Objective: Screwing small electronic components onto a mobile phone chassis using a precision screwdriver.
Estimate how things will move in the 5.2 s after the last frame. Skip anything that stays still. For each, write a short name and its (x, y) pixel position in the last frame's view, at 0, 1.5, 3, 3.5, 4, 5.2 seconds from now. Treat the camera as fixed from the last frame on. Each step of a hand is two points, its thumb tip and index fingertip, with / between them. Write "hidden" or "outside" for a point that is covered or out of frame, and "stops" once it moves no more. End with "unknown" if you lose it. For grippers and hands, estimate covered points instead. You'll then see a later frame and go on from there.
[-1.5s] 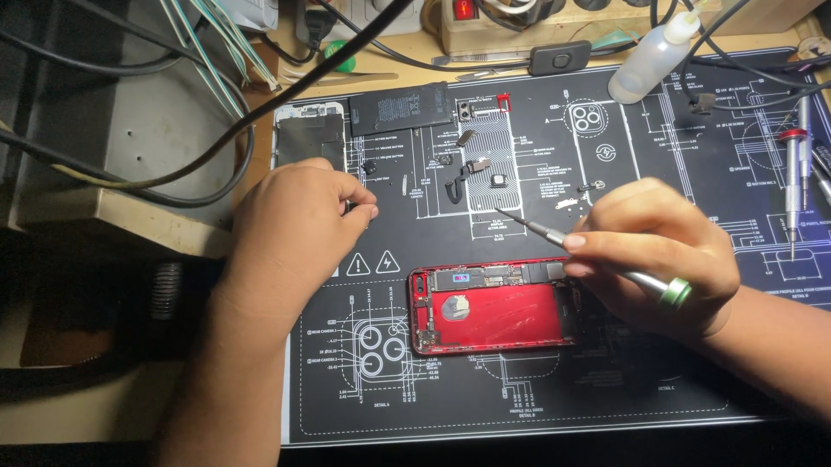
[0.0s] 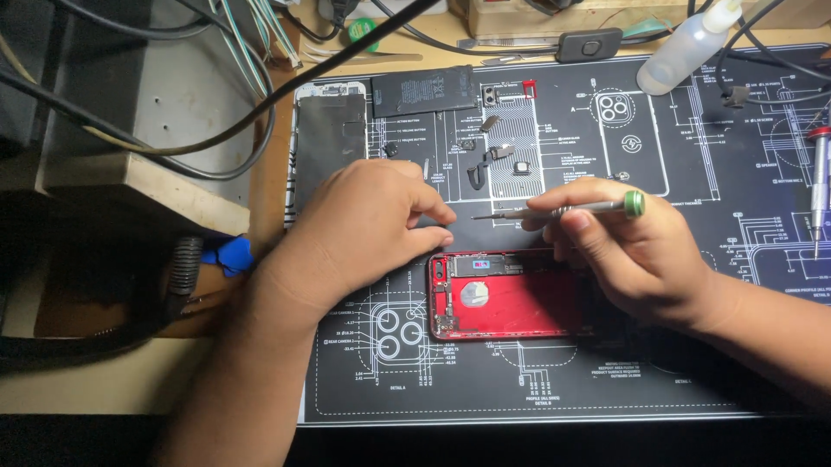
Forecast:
green-capped precision screwdriver: (561, 211) (549, 211) (549, 212) (560, 210) (570, 226) (468, 316)
left hand: (449, 240)/(450, 222) (460, 237)/(465, 234) (460, 235)/(461, 238) (454, 236)/(451, 245) (438, 318)/(434, 259) (442, 311)/(434, 254)
right hand: (571, 217)/(537, 206) (562, 212)/(526, 211) (561, 213)/(526, 210) (575, 211)/(539, 205) (570, 237)/(550, 201) (483, 330)/(485, 299)

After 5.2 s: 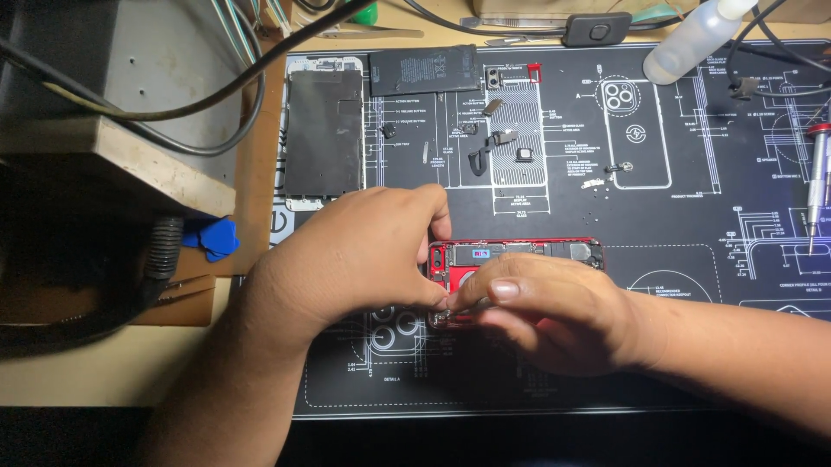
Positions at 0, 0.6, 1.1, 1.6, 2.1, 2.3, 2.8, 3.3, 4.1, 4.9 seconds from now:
green-capped precision screwdriver: (478, 307) (474, 308) (474, 304) (472, 326) (472, 338) (470, 344) (493, 340) (509, 165) (472, 139) (523, 162)
left hand: (442, 302)/(436, 243) (447, 305)/(438, 243) (435, 298)/(437, 242) (432, 298)/(435, 241) (434, 303)/(433, 244) (434, 300)/(431, 240) (428, 236)/(425, 217) (347, 211)/(365, 218) (356, 233)/(375, 249) (447, 226)/(450, 222)
right hand: (490, 322)/(501, 289) (486, 322)/(492, 285) (462, 337)/(460, 313) (468, 350)/(458, 342) (466, 360)/(459, 360) (456, 373)/(455, 364) (507, 370)/(465, 318) (476, 181)/(481, 159) (452, 150)/(450, 142) (506, 176)/(551, 95)

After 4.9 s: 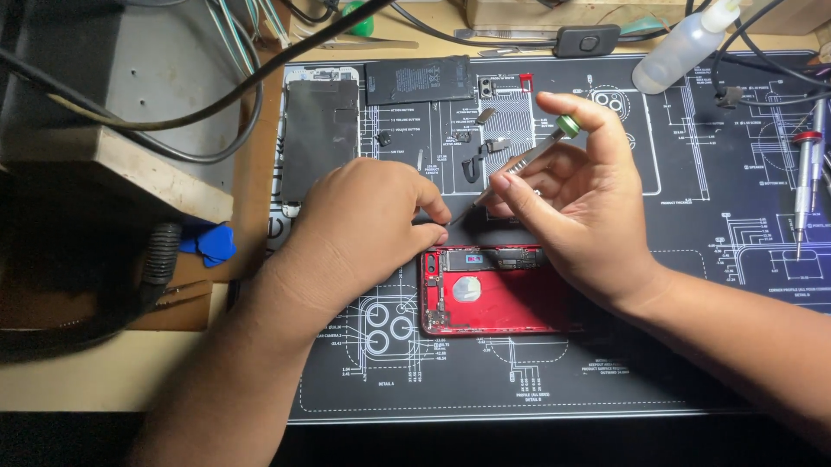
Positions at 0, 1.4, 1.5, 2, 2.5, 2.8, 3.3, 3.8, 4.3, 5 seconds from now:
green-capped precision screwdriver: (514, 170) (516, 170) (516, 170) (517, 171) (513, 172) (512, 171) (514, 172) (524, 168) (478, 320) (457, 327)
left hand: (441, 232)/(445, 229) (445, 233)/(447, 227) (446, 234)/(445, 229) (448, 233)/(446, 232) (447, 235)/(443, 234) (447, 236)/(446, 233) (447, 236)/(446, 231) (438, 231)/(438, 233) (427, 253)/(433, 257) (431, 254)/(431, 255)
right hand: (497, 184)/(540, 106) (504, 181)/(541, 108) (504, 181)/(541, 108) (503, 183)/(541, 109) (501, 184)/(536, 106) (500, 184)/(535, 109) (501, 184)/(536, 108) (510, 178)/(553, 95) (478, 331)/(505, 303) (472, 338)/(468, 308)

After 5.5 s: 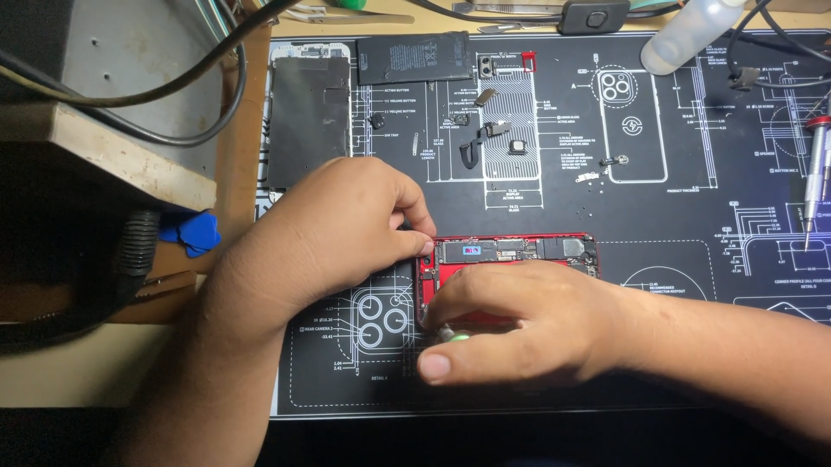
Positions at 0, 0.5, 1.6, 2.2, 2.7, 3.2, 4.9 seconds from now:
green-capped precision screwdriver: (445, 335) (438, 329) hidden hidden (808, 150) outside outside
red-capped precision screwdriver: (814, 178) (814, 178) (814, 178) (814, 178) hidden hidden (802, 144)
left hand: (422, 245)/(426, 250) (424, 245)/(426, 247) (421, 245)/(426, 245) (419, 242)/(424, 244) (422, 242)/(424, 244) (422, 242)/(423, 247) (355, 118)/(363, 108)
right hand: (445, 381)/(437, 332) (436, 341)/(418, 350) (467, 356)/(425, 342) (734, 272)/(672, 196) (775, 157)/(734, 150) (797, 154)/(772, 138) (804, 166)/(812, 161)

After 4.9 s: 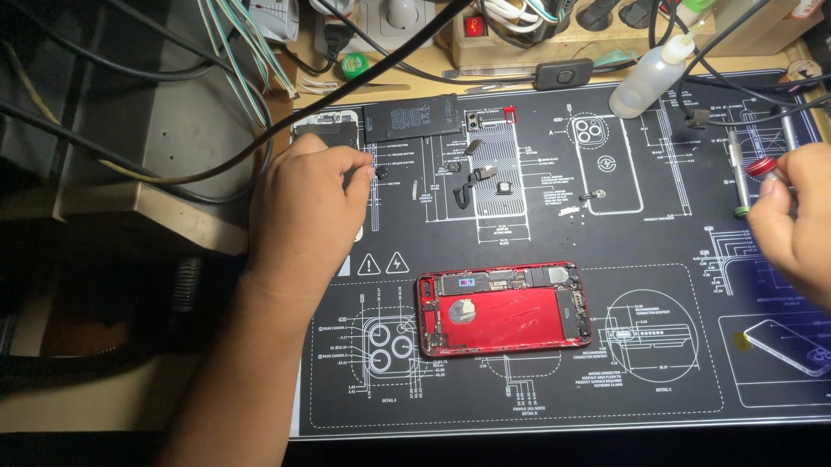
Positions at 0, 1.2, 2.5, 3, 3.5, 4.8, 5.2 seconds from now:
red-capped precision screwdriver: (766, 171) (642, 173) (609, 223) (632, 247) (491, 222) (482, 210) (528, 193)
small black phone component: (382, 171) hidden (433, 311) (377, 301) (376, 311) (376, 311) hidden
left hand: (362, 171)/(369, 162) (379, 181)/(376, 184) (419, 311)/(432, 311) (369, 315)/(366, 302) (362, 289)/(362, 280) (384, 260)/(391, 265) (443, 251)/(445, 251)
right hand: (775, 190)/(783, 185) (658, 174)/(647, 157) (621, 221)/(612, 206) (632, 242)/(627, 222) (509, 231)/(509, 217) (503, 207)/(501, 157) (535, 189)/(567, 115)

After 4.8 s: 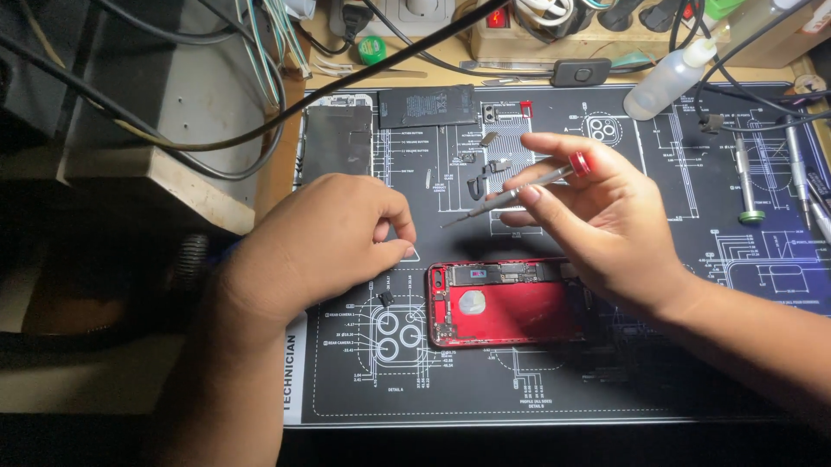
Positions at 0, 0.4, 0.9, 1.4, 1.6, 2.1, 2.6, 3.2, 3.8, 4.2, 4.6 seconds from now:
red-capped precision screwdriver: (518, 193) (556, 181) (543, 188) (538, 190) (539, 190) (538, 191) (539, 191) (538, 192) (539, 193) (545, 195) (546, 193)
left hand: (397, 246)/(403, 252) (457, 240)/(459, 241) (467, 246)/(474, 243) (475, 251)/(477, 241) (473, 247)/(476, 243) (472, 249)/(473, 245) (472, 249)/(473, 245) (473, 246)/(475, 243) (472, 247)/(473, 246) (463, 246)/(464, 243) (462, 248)/(463, 244)
right hand: (525, 196)/(524, 147) (555, 181)/(591, 109) (547, 190)/(572, 125) (547, 191)/(571, 129) (550, 189)/(572, 128) (545, 192)/(567, 133) (548, 192)/(569, 134) (547, 193)/(568, 136) (547, 193)/(569, 135) (551, 184)/(575, 123) (552, 181)/(575, 123)

